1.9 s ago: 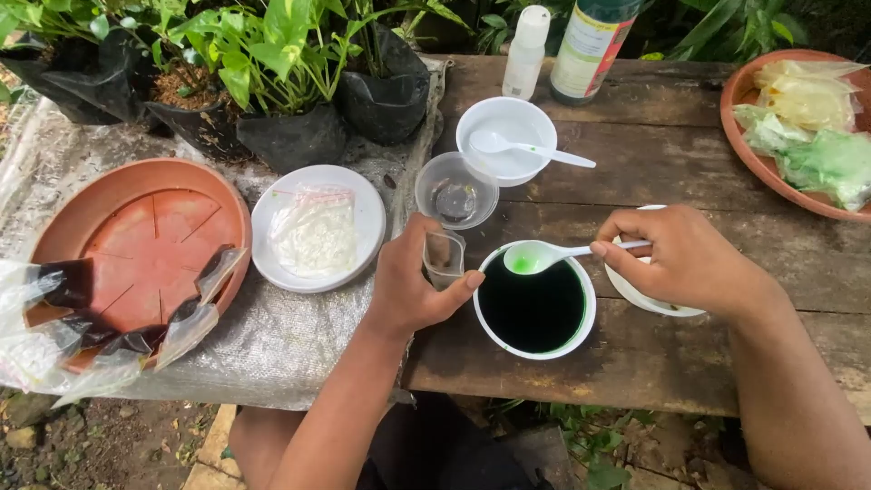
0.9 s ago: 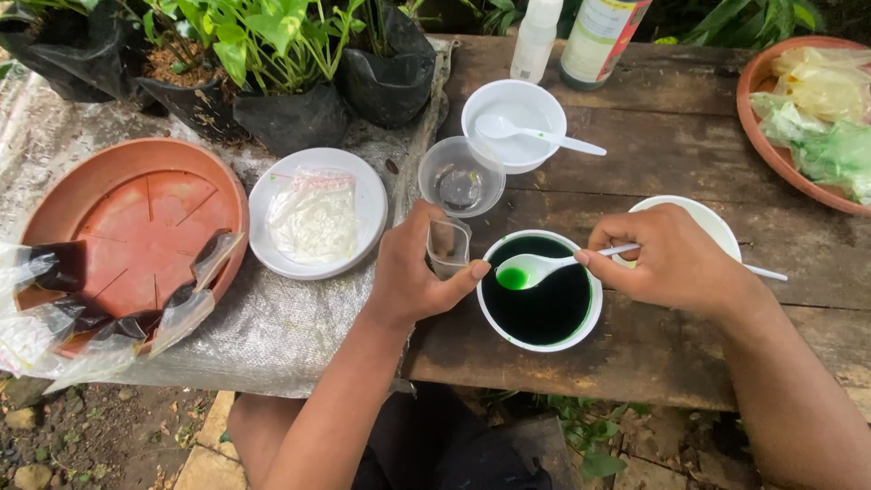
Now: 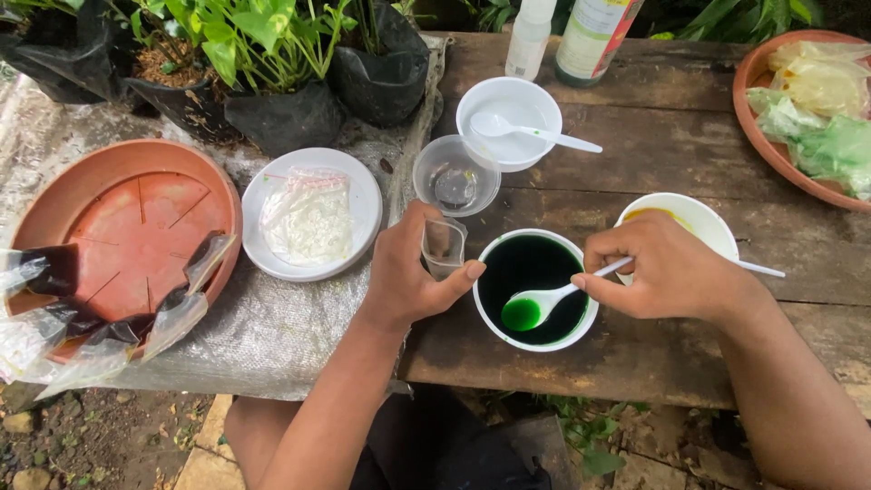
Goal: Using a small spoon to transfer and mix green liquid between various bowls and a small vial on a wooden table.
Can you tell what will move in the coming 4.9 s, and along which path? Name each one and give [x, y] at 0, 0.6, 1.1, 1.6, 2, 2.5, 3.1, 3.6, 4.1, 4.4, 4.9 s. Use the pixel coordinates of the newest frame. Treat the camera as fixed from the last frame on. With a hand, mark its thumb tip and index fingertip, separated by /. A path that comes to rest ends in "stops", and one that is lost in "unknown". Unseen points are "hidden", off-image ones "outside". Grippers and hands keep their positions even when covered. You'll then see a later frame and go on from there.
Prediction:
white plastic spoon: [550, 298] [555, 305] [558, 289] [550, 226] [497, 217] [485, 228] [503, 215] [553, 245] [546, 248] stops
left hand: [482, 265]/[442, 236] [481, 264]/[440, 237] [481, 266]/[440, 240] [481, 266]/[441, 245] [484, 264]/[440, 241] [481, 262]/[443, 236] [481, 262]/[443, 234] [478, 264]/[439, 240] [476, 266]/[439, 243] [475, 265]/[445, 234] [483, 272]/[465, 235]
right hand: [575, 280]/[600, 289] [579, 285]/[605, 294] [587, 270]/[600, 283] [587, 212]/[608, 234] [539, 203]/[553, 215] [525, 223]/[550, 233] [546, 224]/[559, 223] [584, 230]/[601, 252] [572, 236]/[600, 260] stops

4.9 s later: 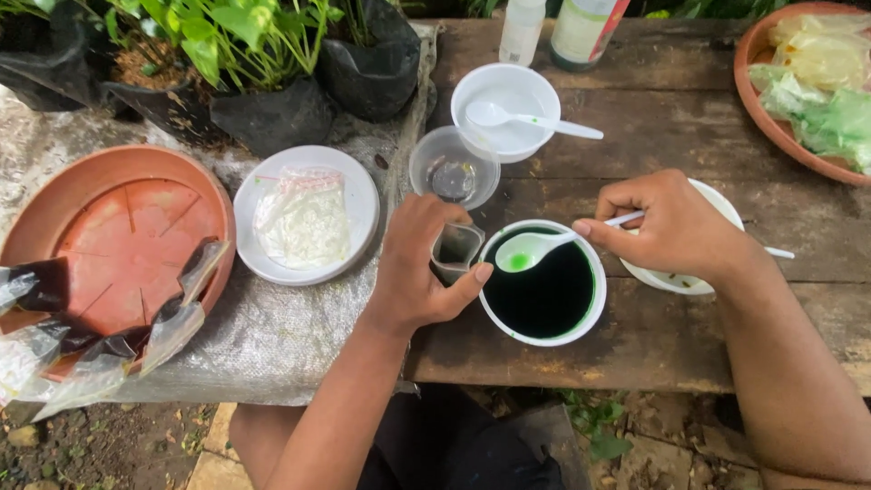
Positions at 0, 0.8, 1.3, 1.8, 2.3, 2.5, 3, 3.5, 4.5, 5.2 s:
white plastic spoon: [548, 242] [549, 256] [555, 261] [562, 237] [508, 229] [505, 226] [504, 237] [557, 220] [553, 278] [572, 286]
left hand: [490, 265]/[469, 227] [502, 270]/[471, 236] [495, 271]/[461, 238] [499, 266]/[464, 245] [503, 268]/[473, 240] [503, 268]/[475, 238] [502, 271]/[470, 231] [496, 267]/[466, 228] [496, 265]/[462, 240] [495, 266]/[461, 237]
right hand: [576, 226]/[607, 244] [571, 240]/[606, 259] [579, 240]/[605, 262] [598, 217]/[613, 240] [551, 225]/[546, 236] [550, 226]/[546, 234] [547, 239]/[551, 242] [607, 219]/[607, 228] [582, 258]/[593, 277] [600, 262]/[614, 281]

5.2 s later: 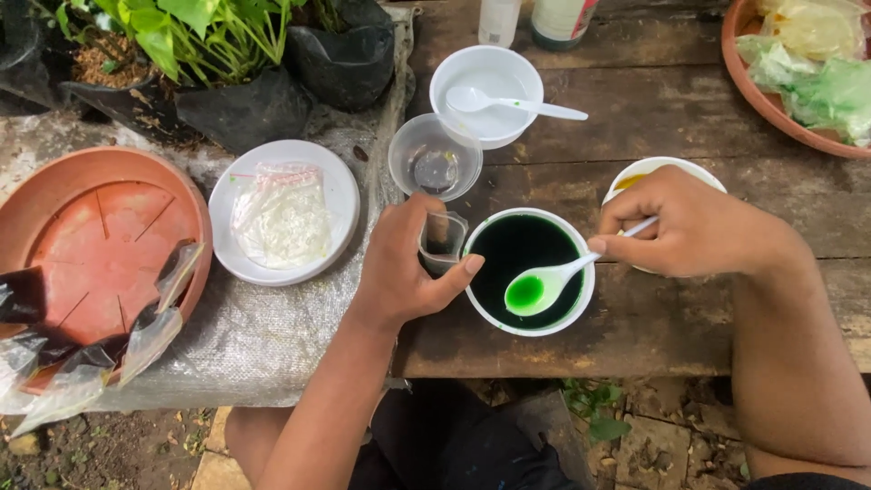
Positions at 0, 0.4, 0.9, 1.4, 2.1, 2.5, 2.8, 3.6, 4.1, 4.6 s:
white plastic spoon: [561, 274] [551, 238] [510, 209] [496, 212] [486, 228] [552, 210] [551, 219] [545, 277] [569, 278] [552, 228]
right hand: [588, 248]/[604, 267] [592, 219]/[605, 240] [552, 209]/[556, 223] [542, 219]/[545, 227] [532, 232]/[540, 231] [592, 198]/[603, 213] [587, 207]/[595, 222] [572, 258]/[591, 274] [596, 256]/[615, 276] [600, 211]/[609, 229]

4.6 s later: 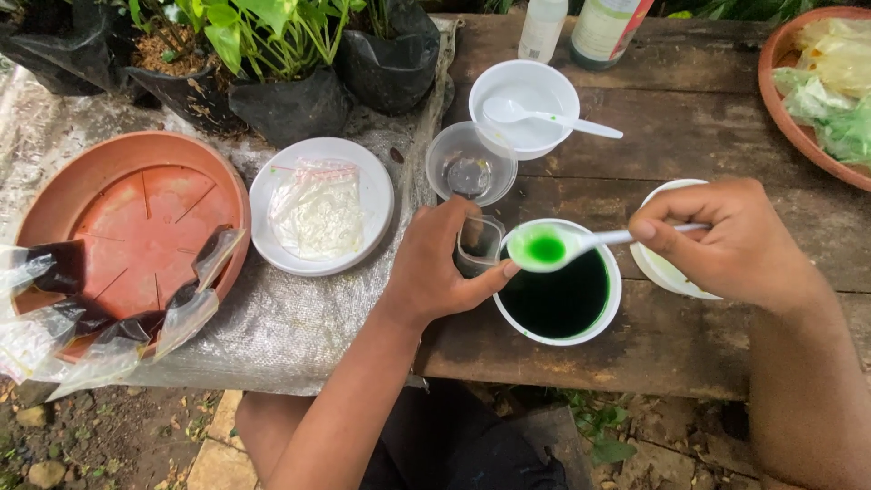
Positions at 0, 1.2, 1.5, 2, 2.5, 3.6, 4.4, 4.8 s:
white plastic spoon: [582, 241] [526, 232] [525, 238] [569, 216] [585, 240] [564, 277] [584, 296] [581, 291]
right hand: [633, 228]/[639, 246] [570, 240]/[577, 243] [570, 242]/[581, 244] [615, 214]/[622, 230] [624, 228]/[629, 245] [598, 261]/[604, 273] [613, 273]/[624, 295] [619, 268]/[622, 285]

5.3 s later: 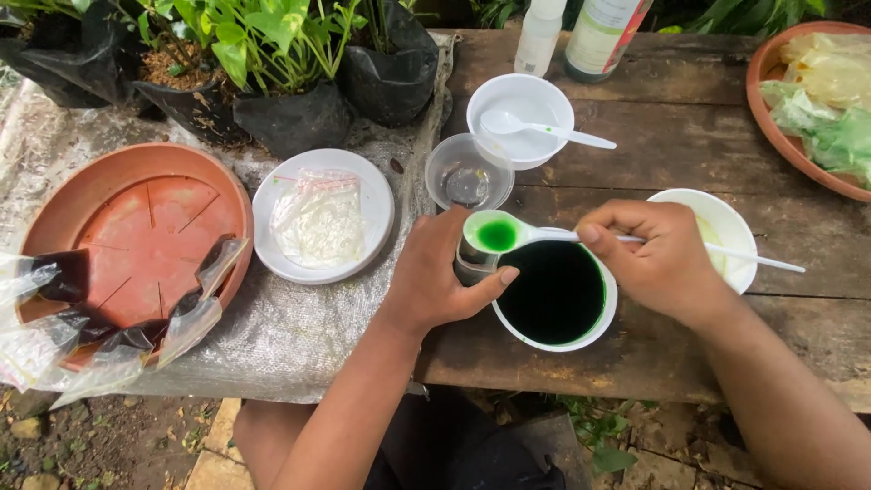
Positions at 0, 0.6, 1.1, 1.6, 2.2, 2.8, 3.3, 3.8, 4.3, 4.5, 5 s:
white plastic spoon: [533, 233] [523, 230] [521, 239] [521, 247] [597, 186] [580, 246] [569, 253] [571, 270] [573, 289] [575, 296] [580, 304]
left hand: [515, 267]/[493, 239] [515, 271]/[489, 242] [518, 271]/[484, 241] [513, 274]/[481, 234] [512, 269]/[477, 247] stops
right hand: [580, 227]/[585, 248] [570, 228]/[565, 237] [566, 237]/[563, 243] [571, 241]/[569, 247] [641, 211]/[628, 216] [614, 247]/[620, 255] [605, 252]/[614, 253] [604, 266]/[614, 267] [603, 282]/[619, 288] [605, 287]/[625, 293] [609, 296]/[634, 297]

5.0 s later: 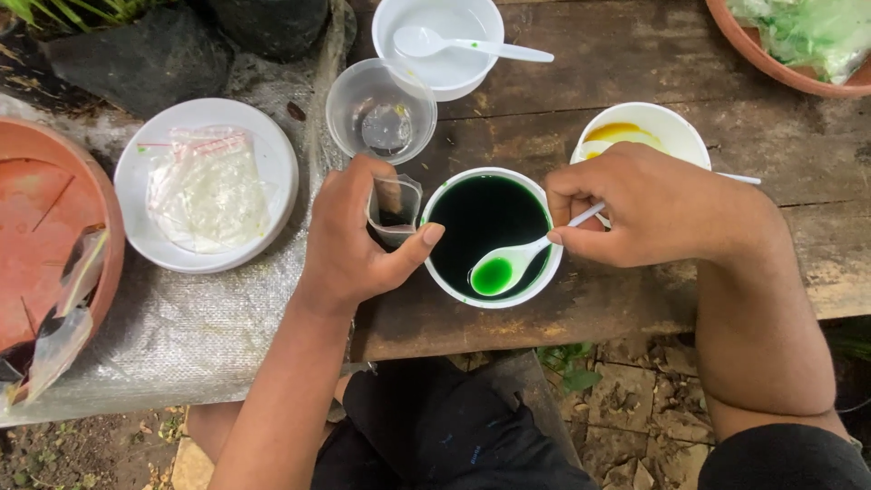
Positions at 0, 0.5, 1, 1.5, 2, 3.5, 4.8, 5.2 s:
white plastic spoon: [525, 252] [527, 247] [475, 178] [443, 186] [519, 156] [508, 237] [519, 252] [515, 243]
left hand: [439, 224]/[393, 199] [438, 222]/[391, 200] [441, 226]/[408, 187] [441, 225]/[404, 201] [440, 227]/[398, 201] stops
right hand: [556, 238]/[582, 236] [560, 232]/[588, 234] [514, 186]/[526, 186] [483, 195]/[495, 192] [551, 154]/[565, 150] [534, 231]/[559, 221] [541, 245]/[572, 235] [540, 237]/[565, 228]

